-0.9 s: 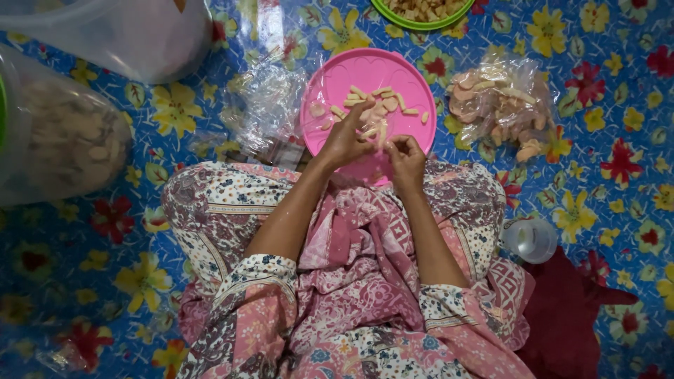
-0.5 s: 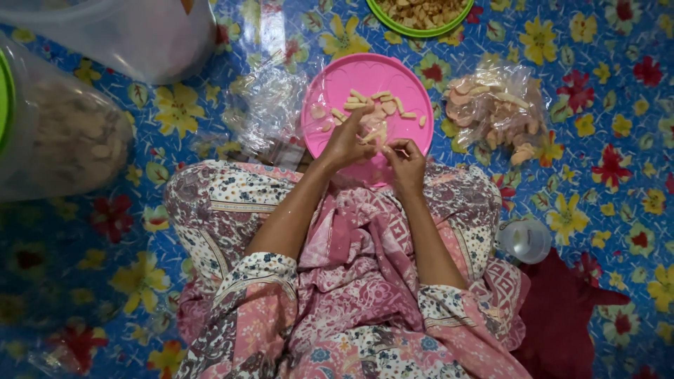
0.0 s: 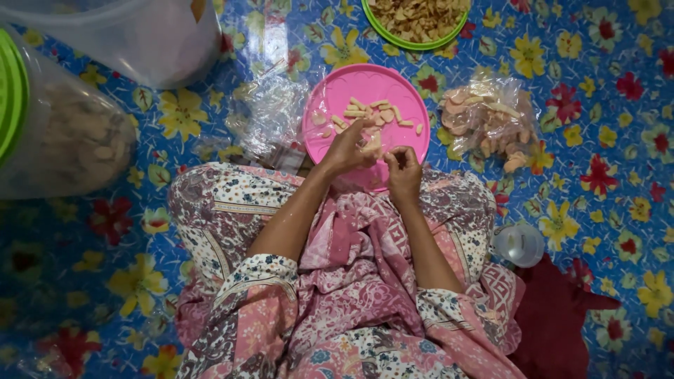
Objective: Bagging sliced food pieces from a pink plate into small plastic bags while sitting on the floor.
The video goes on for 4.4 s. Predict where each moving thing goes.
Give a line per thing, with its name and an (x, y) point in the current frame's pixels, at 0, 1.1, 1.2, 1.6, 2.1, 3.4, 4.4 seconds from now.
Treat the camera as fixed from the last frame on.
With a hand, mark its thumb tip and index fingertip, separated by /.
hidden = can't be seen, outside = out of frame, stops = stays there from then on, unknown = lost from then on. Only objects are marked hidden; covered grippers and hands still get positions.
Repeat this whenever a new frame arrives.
left hand: (379, 160)/(379, 123) (380, 155)/(380, 126) (381, 152)/(377, 126) (379, 143)/(377, 135) (379, 142)/(374, 135) (389, 150)/(389, 128) (366, 140)/(370, 117)
right hand: (385, 153)/(390, 152) (384, 151)/(386, 147) (384, 150)/(388, 148) (385, 149)/(391, 148) (385, 152)/(390, 150) (389, 149)/(396, 147) (367, 162)/(363, 155)

